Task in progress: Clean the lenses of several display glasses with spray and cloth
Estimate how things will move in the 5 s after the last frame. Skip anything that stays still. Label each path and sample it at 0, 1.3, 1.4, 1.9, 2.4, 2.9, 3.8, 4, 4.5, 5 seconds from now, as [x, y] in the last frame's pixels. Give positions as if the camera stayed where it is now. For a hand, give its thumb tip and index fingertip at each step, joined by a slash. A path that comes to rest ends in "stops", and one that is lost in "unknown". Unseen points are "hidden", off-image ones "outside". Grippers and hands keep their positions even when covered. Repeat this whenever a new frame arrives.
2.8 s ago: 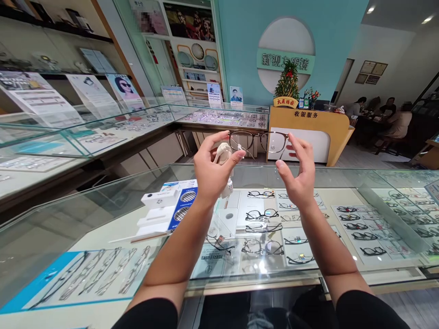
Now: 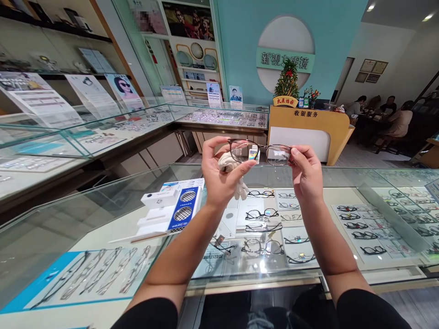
thin brown-framed glasses: [261, 152] [269, 156] [272, 157] [274, 155] [260, 183] [258, 203] stops
black round-framed glasses: [261, 193] [261, 193] [261, 193] [261, 193] [261, 193] [261, 193] [244, 191] [248, 170] [251, 162] [250, 165]
cream cleaning cloth: [232, 170] [243, 194] [245, 200] [247, 203] [227, 168] [227, 175] [221, 181] [218, 175] [227, 168] [232, 168]
left hand: [254, 163]/[228, 140] [253, 145]/[252, 156] [260, 145]/[260, 162] [271, 153]/[267, 173] [243, 170]/[232, 174] [243, 179]/[229, 183] [223, 186]/[225, 189] [226, 180]/[224, 184] [243, 167]/[241, 173] [251, 168]/[249, 171]
right hand: [291, 148]/[292, 150] [274, 164]/[271, 145] [270, 167]/[267, 152] [271, 163]/[272, 160] [265, 188]/[268, 185] [263, 205]/[264, 202] [265, 191]/[264, 191] [269, 174]/[265, 174] [266, 169]/[253, 166] [261, 173]/[249, 171]

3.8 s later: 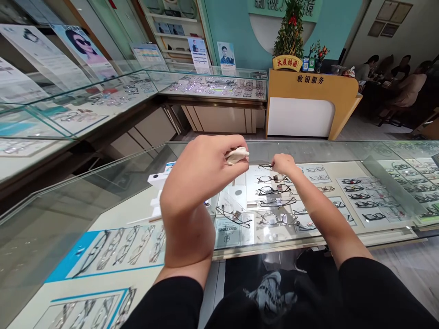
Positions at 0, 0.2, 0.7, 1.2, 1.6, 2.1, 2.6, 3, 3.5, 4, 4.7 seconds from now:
black round-framed glasses: [268, 166] [274, 142] [281, 130] [280, 134] [290, 130] [290, 132] [293, 133] [295, 136] [306, 126] [320, 114] [313, 118]
cream cleaning cloth: [237, 156] [234, 150] [241, 142] [248, 141] [255, 140] [257, 140] [240, 129] [232, 122] [274, 159] [242, 153] hidden
left hand: [240, 162]/[242, 166] [244, 155]/[241, 160] [259, 140]/[255, 147] [269, 141]/[264, 146] [274, 138]/[268, 143] [275, 138]/[270, 144] [247, 127]/[251, 131] [239, 116]/[241, 116] [281, 158]/[287, 148] [260, 139]/[256, 137] [240, 161]/[236, 159]
right hand: [273, 167]/[272, 167] [278, 149]/[274, 149] [283, 142]/[269, 139] [281, 147]/[268, 145] [277, 136]/[283, 137] [279, 136]/[283, 143] [284, 138]/[286, 144] [290, 136]/[291, 143] [306, 125]/[305, 132] [321, 110]/[304, 123] [315, 115]/[314, 125]

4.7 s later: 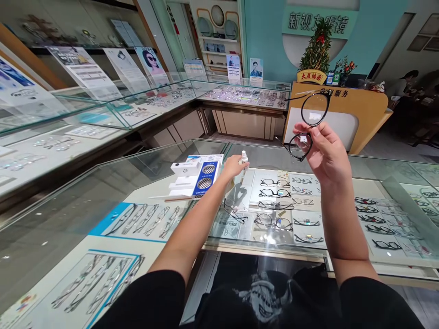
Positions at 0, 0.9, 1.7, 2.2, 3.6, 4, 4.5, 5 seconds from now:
black round-framed glasses: [308, 128] [282, 144] [284, 140] [289, 137] [292, 135] [294, 135] [288, 139] [291, 136]
cream cleaning cloth: hidden hidden hidden [235, 168] [234, 167] [232, 141] [266, 150] [276, 147]
small white spray bottle: [244, 160] [253, 135] [264, 147] [254, 138] [250, 161] stops
left hand: [249, 163]/[246, 161] [241, 107]/[259, 148] [277, 144]/[263, 160] [255, 143]/[256, 142] [235, 177]/[232, 172] [227, 135]/[227, 135] [276, 141]/[266, 143] [286, 165]/[278, 140]
right hand: [309, 126]/[313, 135] [282, 139]/[288, 149] [285, 133]/[289, 144] [290, 129]/[290, 138] [293, 128]/[295, 136] [295, 127]/[296, 136] [288, 133]/[292, 144] [292, 131]/[295, 141]

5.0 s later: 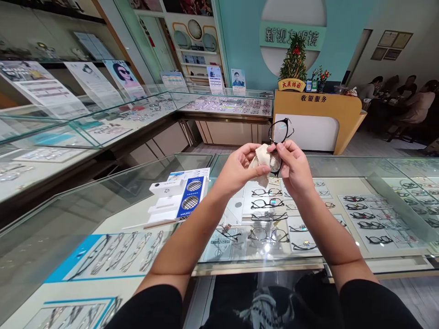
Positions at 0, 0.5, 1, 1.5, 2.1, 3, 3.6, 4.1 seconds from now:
black round-framed glasses: [277, 146] [272, 148] [267, 150] [266, 151] [267, 150] [272, 145] [262, 163] [254, 170]
cream cleaning cloth: [262, 161] [266, 169] [265, 172] [265, 175] [264, 170] [254, 163] [246, 159] [246, 161]
left hand: [274, 175]/[265, 150] [283, 167]/[272, 161] [286, 169]/[270, 167] [266, 152]/[267, 166] [279, 164]/[272, 156] [251, 143]/[261, 155] [255, 149]/[253, 154] [260, 147]/[250, 151]
right hand: [277, 142]/[282, 150] [272, 145]/[276, 153] [270, 150]/[275, 157] [268, 151]/[269, 159] [272, 149]/[272, 155] [276, 142]/[276, 150] [260, 159]/[262, 166] [252, 164]/[257, 172]

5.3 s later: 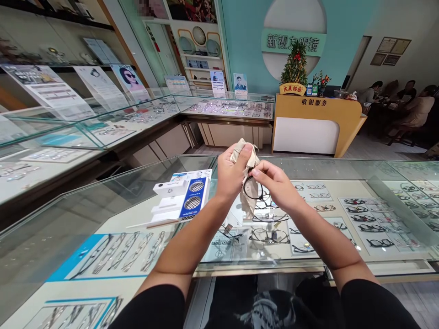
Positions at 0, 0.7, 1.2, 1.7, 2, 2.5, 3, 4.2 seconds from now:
black round-framed glasses: [251, 175] [267, 153] [273, 153] [286, 156] [281, 170] [265, 148] [261, 138] [262, 140]
cream cleaning cloth: [246, 163] [248, 153] [254, 160] [235, 162] [246, 168] [227, 159] [228, 156] [229, 155]
left hand: [255, 141]/[251, 156] [232, 130]/[248, 126] [243, 141]/[256, 136] [258, 160]/[249, 154] [272, 177]/[265, 141] [259, 163]/[235, 125] [255, 152]/[233, 124] [256, 153]/[233, 128]
right hand: [249, 168]/[256, 176] [266, 158]/[264, 164] [271, 155]/[269, 161] [286, 149]/[289, 159] [281, 164]/[286, 175] [280, 165]/[285, 144] [277, 152]/[288, 133] [274, 151]/[281, 135]

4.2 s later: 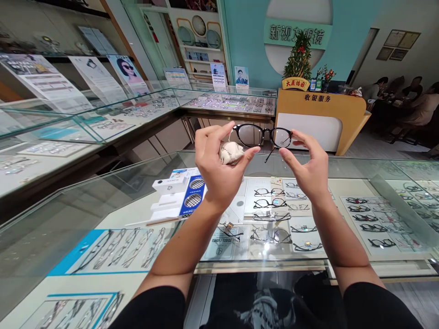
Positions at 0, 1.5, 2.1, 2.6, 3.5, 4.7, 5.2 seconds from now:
right hand: [279, 148]/[285, 131] [282, 147]/[287, 128] [284, 149]/[294, 126] [281, 153]/[293, 127] [298, 140]/[294, 133] [306, 140]/[302, 137] [304, 139]/[303, 133]

